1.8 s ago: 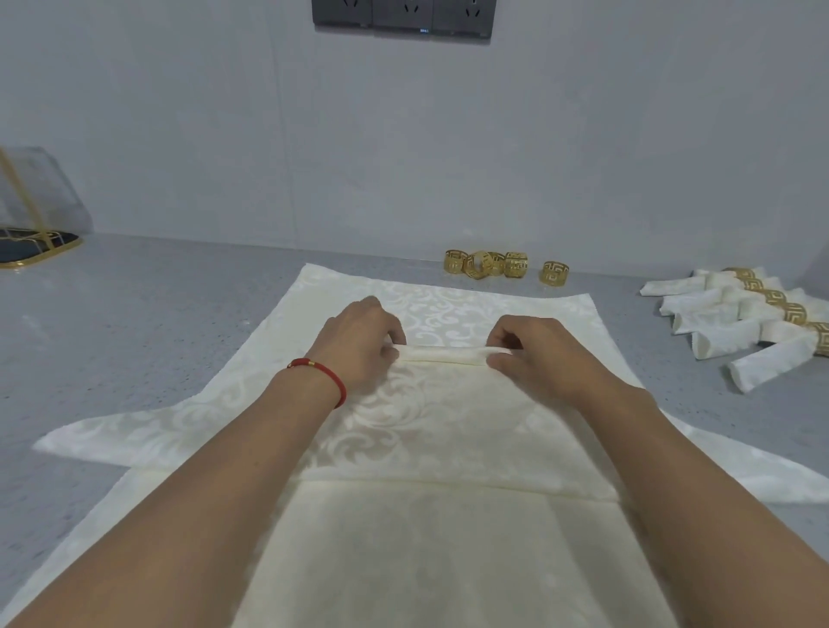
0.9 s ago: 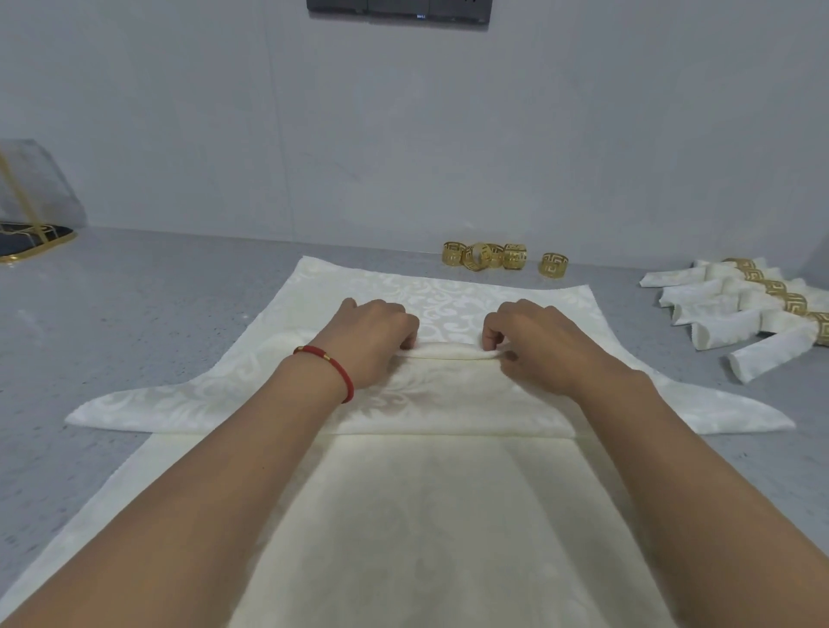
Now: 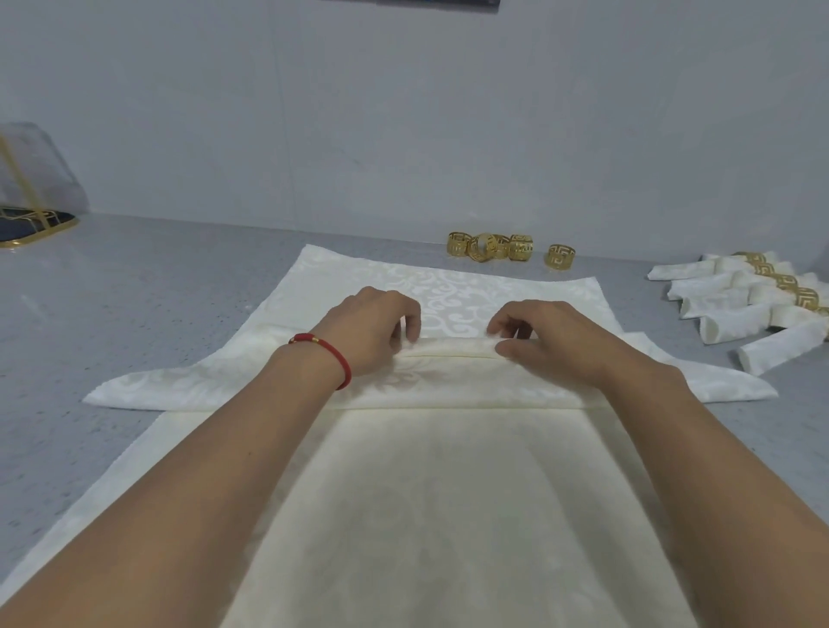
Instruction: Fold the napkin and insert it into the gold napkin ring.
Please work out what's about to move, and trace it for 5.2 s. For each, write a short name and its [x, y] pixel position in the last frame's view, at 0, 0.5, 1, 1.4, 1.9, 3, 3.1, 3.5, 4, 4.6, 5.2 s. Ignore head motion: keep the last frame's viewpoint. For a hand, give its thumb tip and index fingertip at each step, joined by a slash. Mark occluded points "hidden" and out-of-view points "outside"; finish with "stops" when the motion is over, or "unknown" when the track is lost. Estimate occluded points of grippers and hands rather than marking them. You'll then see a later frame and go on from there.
cream damask napkin: [453, 372] [450, 361] [453, 349] [453, 352] [451, 360] [432, 360] [429, 362] [456, 357] [571, 355] [569, 385] [567, 388]
left hand: [386, 334]/[410, 338] [397, 343]/[408, 341] [400, 330]/[410, 325] [405, 342]/[422, 331] [419, 368]/[421, 366] [406, 340]/[402, 354] [419, 350]/[410, 358] [429, 360]/[431, 336] [458, 351]/[453, 353] [464, 352]/[438, 360] [454, 353]/[430, 355]
right hand: [502, 341]/[495, 341] [504, 348]/[505, 351] [508, 344]/[503, 339] [502, 349]/[500, 346] [449, 316]/[451, 301] [448, 342]/[456, 312] [442, 345]/[452, 313] [440, 350]/[451, 310] [474, 357]/[471, 326] [537, 349]/[555, 360] [526, 344]/[517, 356]

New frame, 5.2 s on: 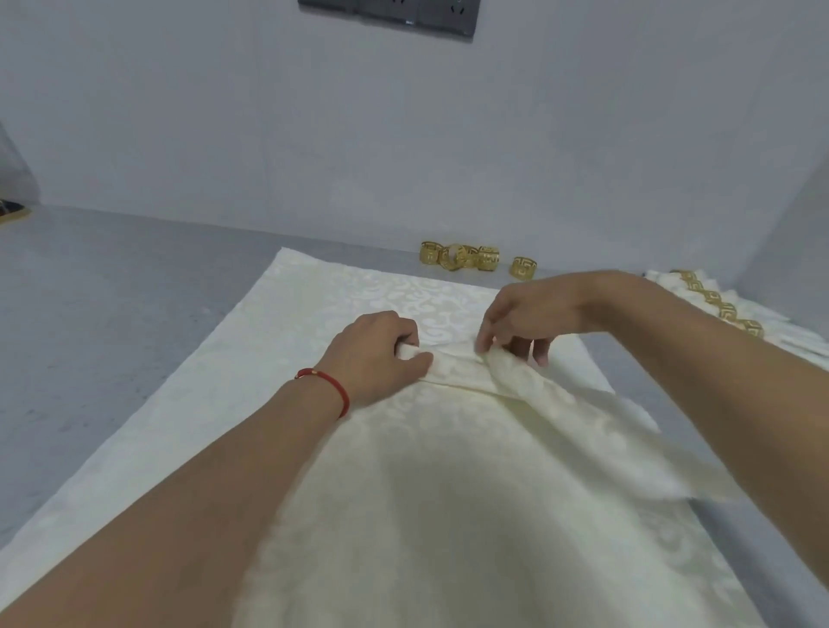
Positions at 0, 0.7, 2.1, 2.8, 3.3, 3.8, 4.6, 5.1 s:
cream damask napkin: [531, 386] [439, 372] [455, 358] [452, 352] [433, 302] [435, 299] [464, 290] [464, 303]
gold napkin ring: [522, 268] [522, 268] [522, 268] [522, 268] [522, 268] [522, 268] [565, 300] [534, 327]
left hand: [429, 354]/[406, 356] [441, 346]/[400, 363] [438, 350]/[435, 348] [437, 335]/[442, 338] [392, 296]/[394, 294] [382, 316]/[396, 309] [392, 314]/[392, 314] [411, 311]/[405, 311]
right hand: [495, 346]/[487, 357] [452, 361]/[469, 356] [467, 344]/[457, 350] [458, 344]/[448, 344] [528, 283]/[519, 292] [533, 286]/[531, 273] [570, 297]/[582, 293] [533, 351]/[537, 305]

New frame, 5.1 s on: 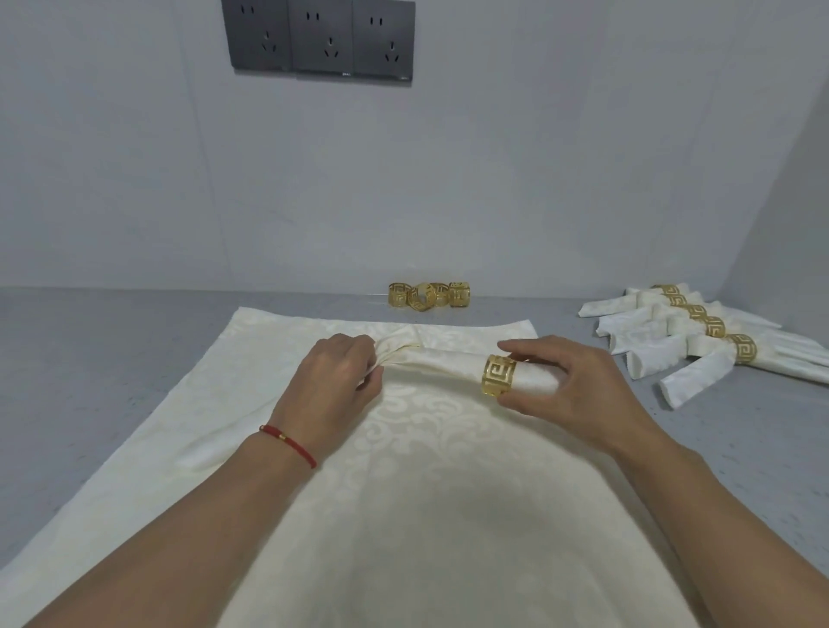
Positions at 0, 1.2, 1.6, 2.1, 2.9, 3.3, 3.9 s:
cream damask napkin: [421, 356] [427, 351] [447, 358] [445, 369] [450, 373] [422, 375] [411, 430]
gold napkin ring: [499, 375] [460, 353] [482, 361] [479, 369] [422, 375] [446, 367] [436, 418]
left hand: [367, 369]/[358, 371] [398, 360]/[395, 367] [416, 363]/[414, 373] [419, 371]/[417, 372] [449, 399]/[442, 354] [428, 346]/[434, 345] [414, 437]/[429, 404]
right hand: [500, 403]/[499, 351] [482, 355]/[470, 368] [477, 357]/[479, 367] [470, 365]/[480, 374] [466, 369]/[475, 380] [485, 343]/[492, 364] [461, 378]/[489, 422]

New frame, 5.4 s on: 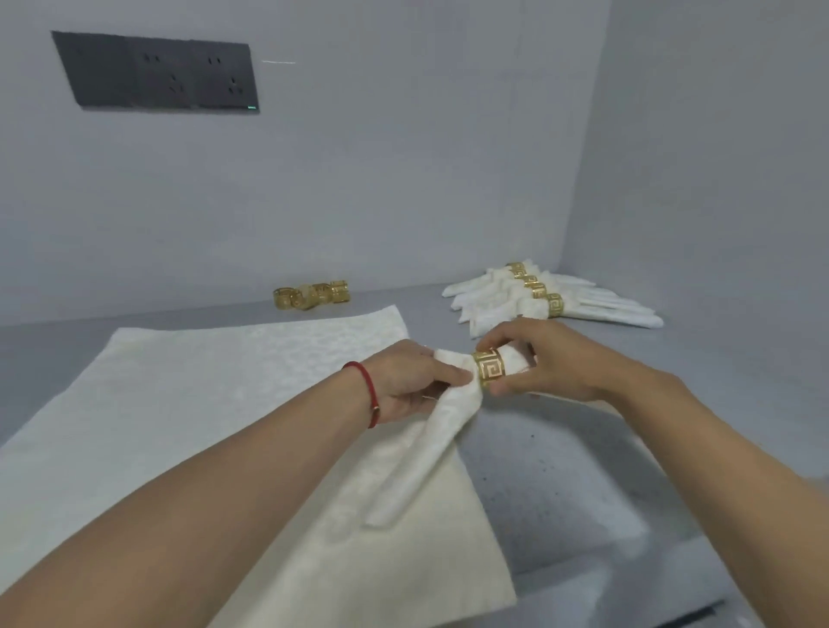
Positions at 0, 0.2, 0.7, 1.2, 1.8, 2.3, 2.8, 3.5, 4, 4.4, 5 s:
cream damask napkin: [466, 386] [534, 383] [559, 334] [552, 326] [545, 335] stops
gold napkin ring: [490, 368] [555, 366] [578, 324] [568, 317] stops
cream damask napkin: [253, 408] [253, 408] [253, 408] [253, 408] [253, 408] [197, 458] [221, 453] [238, 443] [147, 515] [237, 476] [265, 450]
left hand: [466, 386]/[464, 380] [526, 369]/[523, 381] [482, 354]/[491, 364] [484, 357]/[492, 363] [301, 464]/[320, 460] [314, 513]/[293, 483] [257, 476]/[257, 469] [171, 505]/[225, 467] outside [165, 385]/[146, 414] [216, 368]/[221, 360]
right hand: [489, 389]/[480, 354] [554, 384]/[551, 359] [577, 335]/[573, 309] [580, 340]/[577, 304] [371, 531]/[370, 492] [339, 484]/[356, 478] [314, 426]/[330, 419] [451, 435]/[424, 432] [277, 510]/[338, 553] [340, 377]/[347, 391] [283, 370]/[292, 346]

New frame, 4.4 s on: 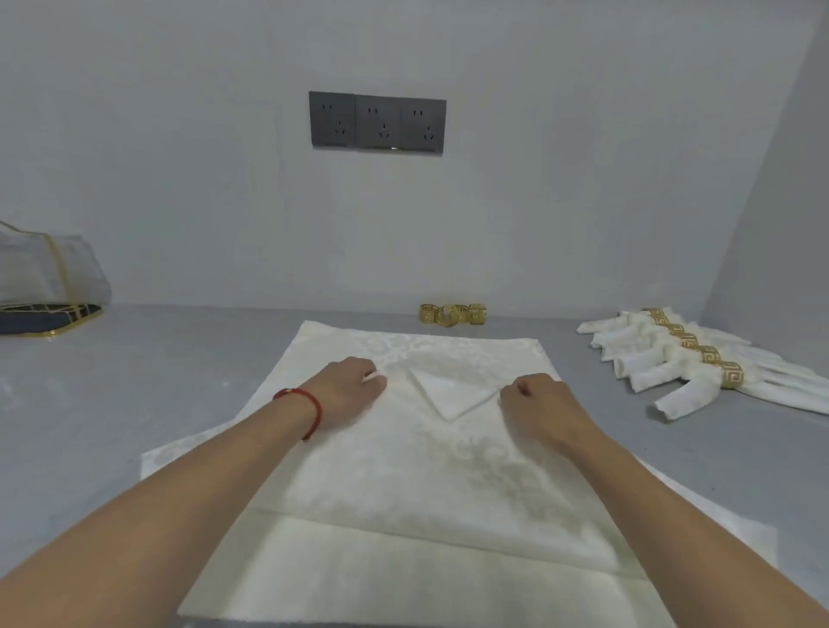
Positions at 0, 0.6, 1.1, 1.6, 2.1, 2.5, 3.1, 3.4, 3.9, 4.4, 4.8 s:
cream damask napkin: [434, 460] [431, 448] [436, 448] [431, 455] [429, 448] [433, 449] [429, 451] [433, 449] [432, 444] [433, 443] [431, 428]
left hand: [381, 373]/[363, 394] [389, 366]/[391, 359] [423, 374]/[436, 361] [423, 373]/[436, 359] [425, 357]/[436, 361] [432, 346]/[436, 346] [425, 347]/[435, 356] [427, 351]/[433, 356] [421, 351]/[434, 361] [422, 353]/[428, 356] [413, 344]/[425, 345]
right hand: [515, 392]/[527, 405] [454, 377]/[456, 357] [448, 391]/[451, 378] [456, 347]/[458, 345] [459, 352]/[450, 351] [465, 355]/[449, 357] [459, 354]/[447, 357] [461, 357]/[458, 361] [465, 364]/[456, 364] [465, 360]/[466, 362] [463, 357]/[453, 353]

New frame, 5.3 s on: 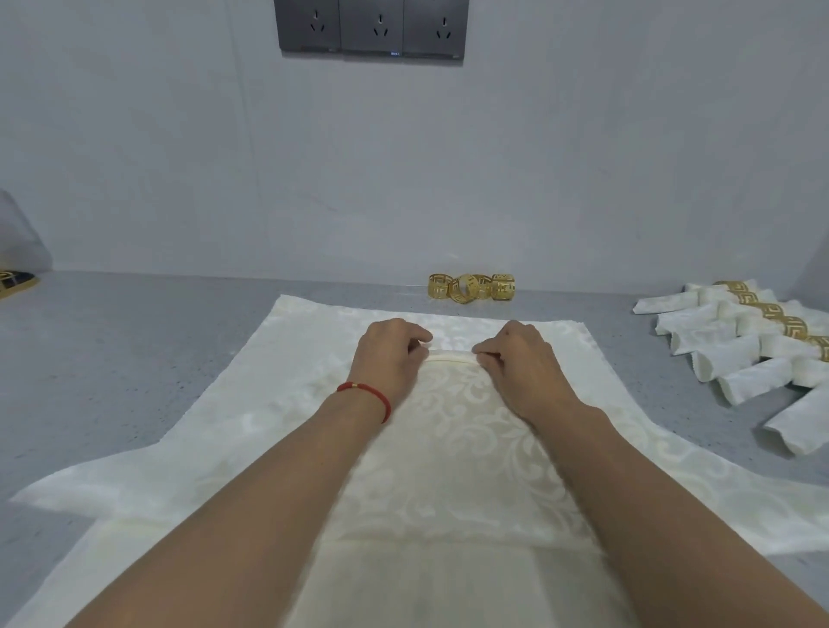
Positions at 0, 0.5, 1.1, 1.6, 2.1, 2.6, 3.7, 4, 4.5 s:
cream damask napkin: [447, 453] [451, 453] [449, 450] [448, 451] [447, 458] [451, 463] [453, 449] [452, 432] [451, 435]
left hand: [417, 345]/[410, 342] [400, 361]/[417, 371] [386, 362]/[409, 366] [393, 366]/[406, 368] [380, 375]/[399, 377] [358, 384]/[388, 390] [378, 403]/[390, 393] [361, 388]/[380, 393] [378, 398]/[382, 397]
right hand: [493, 355]/[493, 372] [503, 371]/[487, 371] [511, 370]/[495, 367] [504, 379]/[511, 392] [521, 387]/[500, 388] [533, 402]/[519, 402] [525, 414]/[522, 407] [529, 402]/[527, 401] [525, 410]/[526, 413]

